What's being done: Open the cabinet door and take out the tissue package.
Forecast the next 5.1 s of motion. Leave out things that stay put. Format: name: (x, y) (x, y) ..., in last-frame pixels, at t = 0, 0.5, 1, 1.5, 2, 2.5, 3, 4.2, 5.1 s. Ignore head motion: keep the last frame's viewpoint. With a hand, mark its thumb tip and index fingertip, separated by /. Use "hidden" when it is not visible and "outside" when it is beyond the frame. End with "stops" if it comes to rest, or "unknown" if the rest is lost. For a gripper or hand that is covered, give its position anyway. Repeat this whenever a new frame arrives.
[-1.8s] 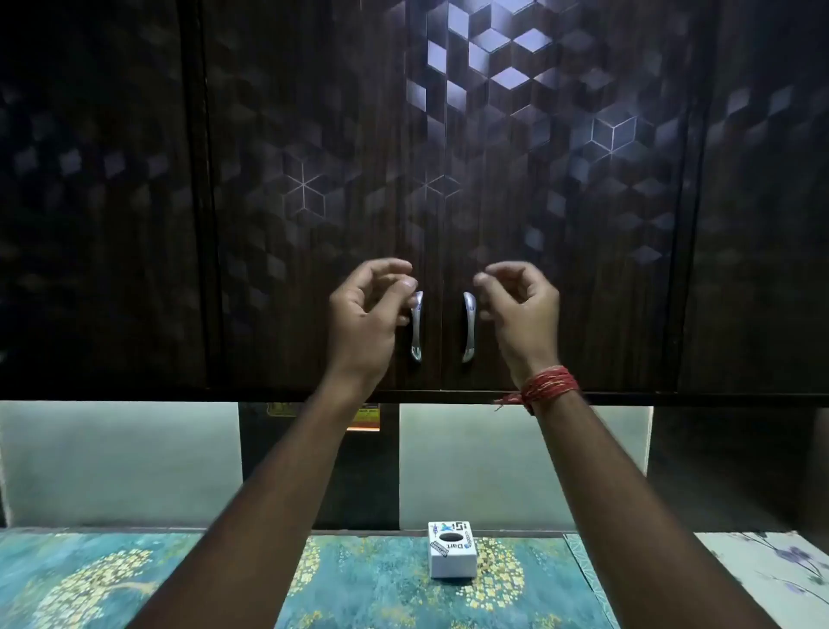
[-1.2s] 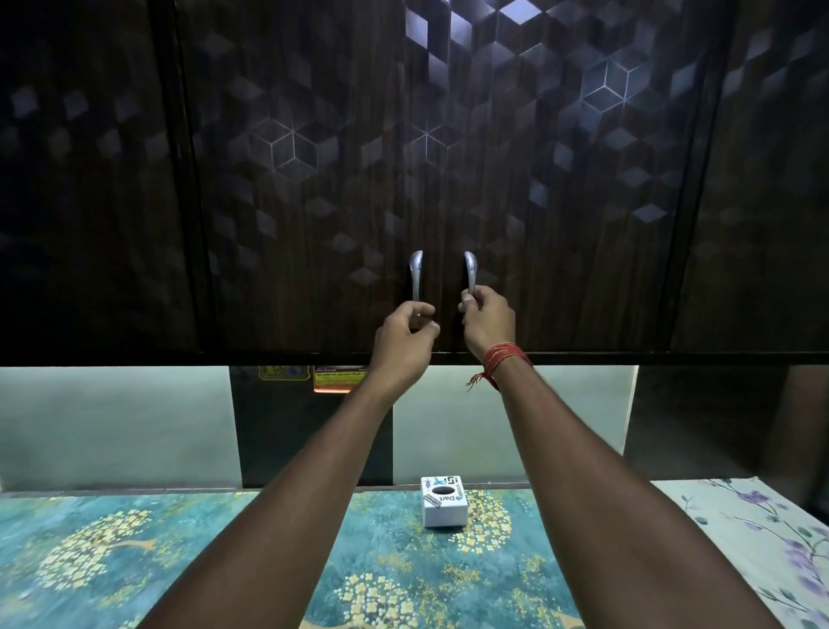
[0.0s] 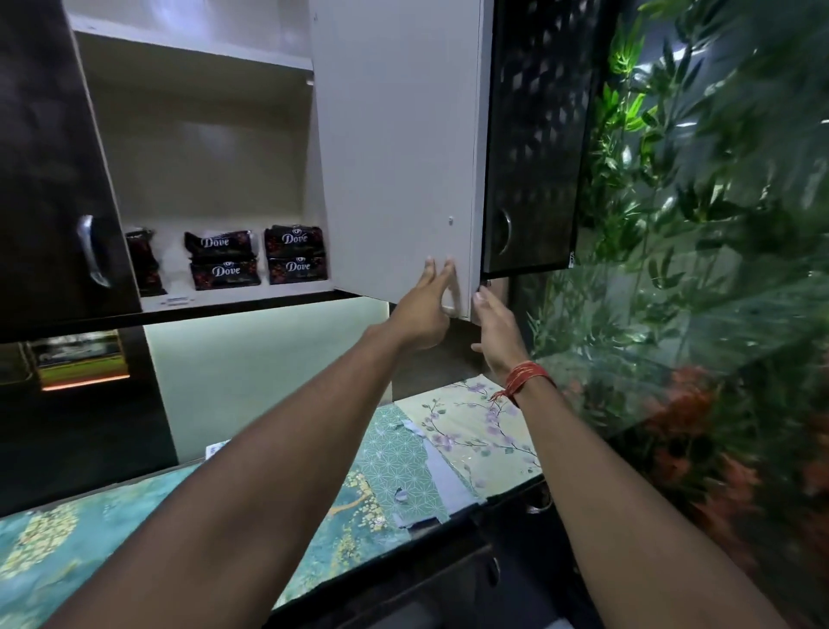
dark cabinet door with white inner face: (402, 149) (390, 180) (390, 180) (390, 180) (390, 180) (390, 180) (390, 180) hidden hidden
dark cabinet door with white inner face: (52, 162) (52, 162) (52, 162) outside outside outside outside outside hidden
black and clear Dove tissue wrapper: (143, 262) (143, 262) (143, 262) (143, 262) (143, 262) (143, 262) (143, 262) (62, 238) (155, 491)
left hand: (432, 317)/(451, 257) (382, 304)/(393, 257) (81, 275)/(55, 243) (99, 285)/(93, 250) outside outside outside (13, 252)/outside (151, 513)/(130, 506)
right hand: (475, 293)/(477, 284) (415, 261)/(411, 246) (151, 260)/(148, 246) (113, 244)/(87, 253) outside outside (11, 259)/(11, 244) (99, 243)/(101, 255) (161, 497)/(188, 467)

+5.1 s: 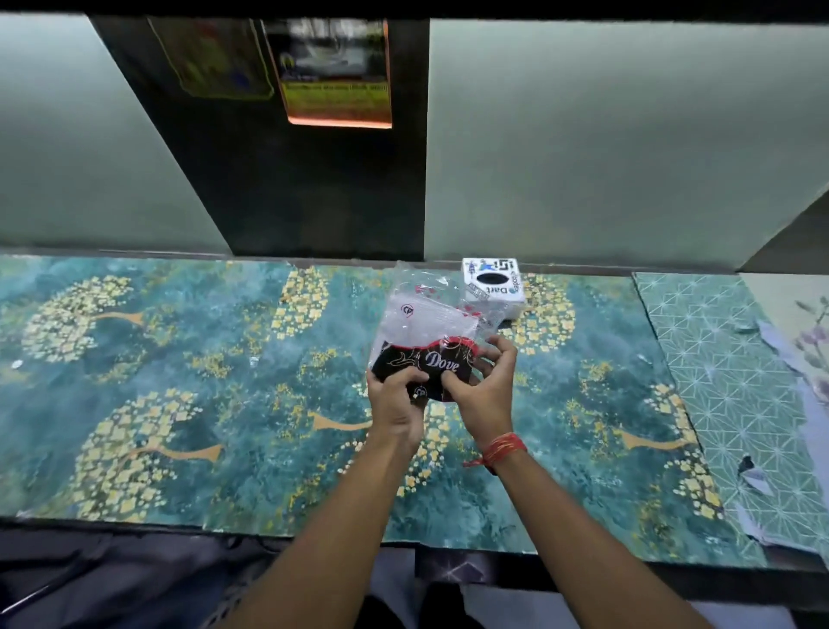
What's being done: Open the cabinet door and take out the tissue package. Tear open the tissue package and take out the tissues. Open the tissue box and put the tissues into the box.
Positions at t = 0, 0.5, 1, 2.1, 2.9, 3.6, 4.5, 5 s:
black and clear Dove tissue wrapper: (430, 348) (415, 347) (415, 358) (357, 342) (327, 323) stops
stack of white tissues: hidden hidden hidden (457, 344) (441, 397) stops
white tissue box with oval slot and stickers: (494, 287) (494, 287) (494, 287) (494, 287) (494, 287) (457, 293) (446, 325) (435, 315)
white box lid with four dark feet: hidden hidden hidden hidden hidden (429, 292) (419, 325) (411, 316)
left hand: (426, 383)/(398, 353) (403, 382)/(398, 357) (399, 393)/(401, 373) (330, 357)/(304, 354) (436, 384)/(411, 372) (435, 304)/(409, 290) (435, 318)/(427, 345) (420, 303)/(424, 335)
right hand: (444, 373)/(480, 338) (479, 311)/(475, 306) (427, 372)/(458, 365) (470, 348)/(467, 338) (448, 380)/(472, 371) (467, 276)/(459, 291) (449, 302)/(446, 312) (444, 293)/(437, 316)

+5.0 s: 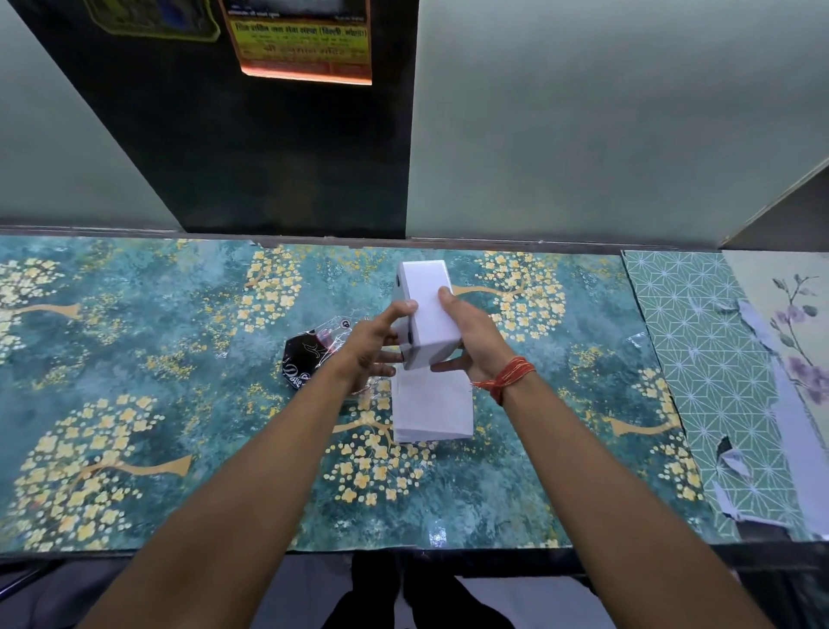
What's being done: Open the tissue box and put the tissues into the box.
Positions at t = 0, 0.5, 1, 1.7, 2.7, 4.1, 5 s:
stack of white tissues: (433, 405) (433, 405) (433, 405) (433, 405) (415, 383) (434, 382) (448, 378)
white tissue box with oval slot and stickers: (429, 313) (433, 300) (414, 304) (419, 313) (410, 316) stops
white box lid with four dark feet: (403, 315) (363, 299) (333, 341) (323, 373) stops
left hand: (414, 303)/(414, 331) (376, 295)/(382, 319) (379, 354)/(306, 334) (394, 337)/(404, 324) (410, 387)/(406, 384) (422, 387)/(423, 364) (410, 372)/(420, 380)
right hand: (439, 288)/(428, 310) (459, 283)/(445, 300) (446, 287)/(433, 305) (440, 301)/(454, 315) (423, 383)/(423, 389) (437, 374)/(436, 361) (458, 381)/(441, 363)

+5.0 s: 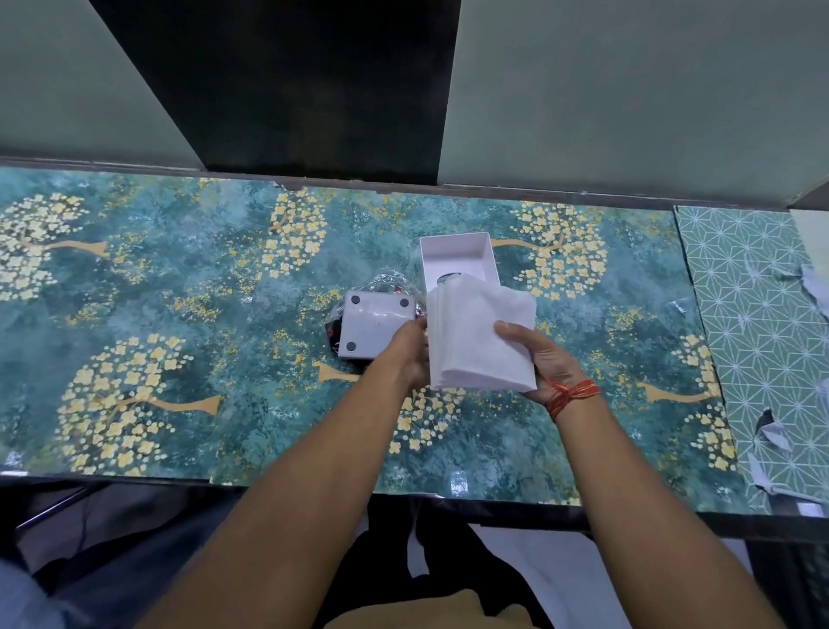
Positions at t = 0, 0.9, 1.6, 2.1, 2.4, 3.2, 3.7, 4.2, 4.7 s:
stack of white tissues: (479, 333) (453, 317) (427, 292) (432, 286) (425, 283) (420, 283) (441, 291) (460, 289) (477, 321)
left hand: (438, 326)/(447, 334) (438, 278)/(437, 291) (390, 252)/(446, 266) (385, 237)/(446, 256) (387, 236)/(442, 253) (380, 236)/(438, 263) (417, 287)/(444, 273) (431, 274)/(432, 281) (442, 298)/(445, 312)
right hand: (495, 335)/(474, 316) (448, 309)/(464, 295) (413, 300)/(426, 280) (462, 273)/(473, 267) (443, 302)/(443, 272) (433, 317)/(438, 328) (453, 280)/(462, 283) (476, 277)/(481, 289) (495, 304)/(507, 326)

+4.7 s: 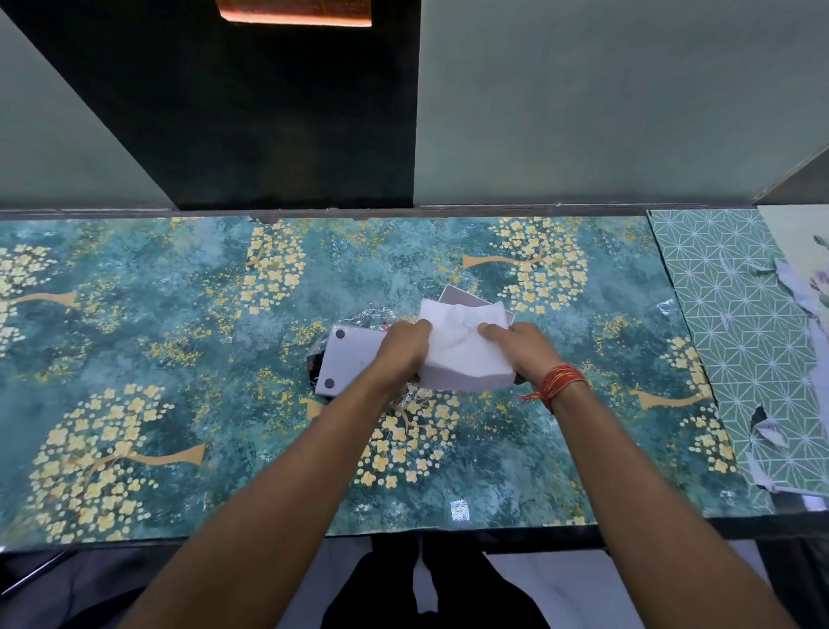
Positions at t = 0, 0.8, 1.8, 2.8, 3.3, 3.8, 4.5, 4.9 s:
stack of white tissues: (464, 345) (474, 328) (473, 317) (471, 334) (463, 343) (459, 352) stops
left hand: (426, 324)/(431, 337) (466, 293)/(437, 295) (447, 295)/(445, 293) (451, 330)/(439, 324) (447, 342)/(447, 329) (449, 353)/(461, 339) (447, 367)/(449, 317) (449, 381)/(453, 319)
right hand: (480, 326)/(494, 348) (495, 316)/(505, 330) (497, 309)/(503, 332) (488, 332)/(510, 336) (466, 356)/(465, 331) (474, 361)/(461, 340) (466, 369)/(459, 328) (447, 381)/(452, 327)

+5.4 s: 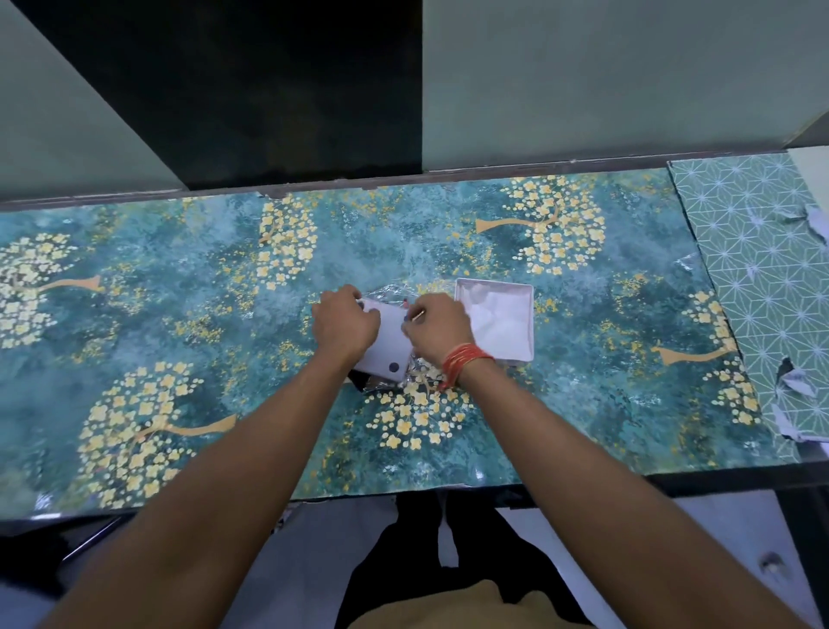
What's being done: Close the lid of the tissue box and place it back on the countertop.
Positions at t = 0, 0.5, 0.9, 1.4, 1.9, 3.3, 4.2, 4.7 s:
white tissue box with oval slot and stickers: (496, 322) (496, 322) (496, 322) (496, 322) (496, 322) (496, 322) (496, 322) (483, 278)
white box lid with four dark feet: (386, 340) (375, 344) (399, 302) (489, 318) (495, 316) (495, 312) (492, 311) (483, 308)
left hand: (374, 311)/(362, 301) (346, 323)/(342, 328) (363, 262)/(356, 263) (453, 317)/(462, 288) (460, 312)/(470, 285) (479, 311)/(470, 277) (478, 308)/(458, 272) (432, 262)/(460, 277)
right hand: (410, 326)/(409, 330) (389, 350)/(405, 326) (425, 299)/(438, 276) (525, 317)/(532, 298) (534, 315)/(534, 299) (493, 305)/(516, 274) (493, 306)/(524, 270) (513, 317)/(521, 269)

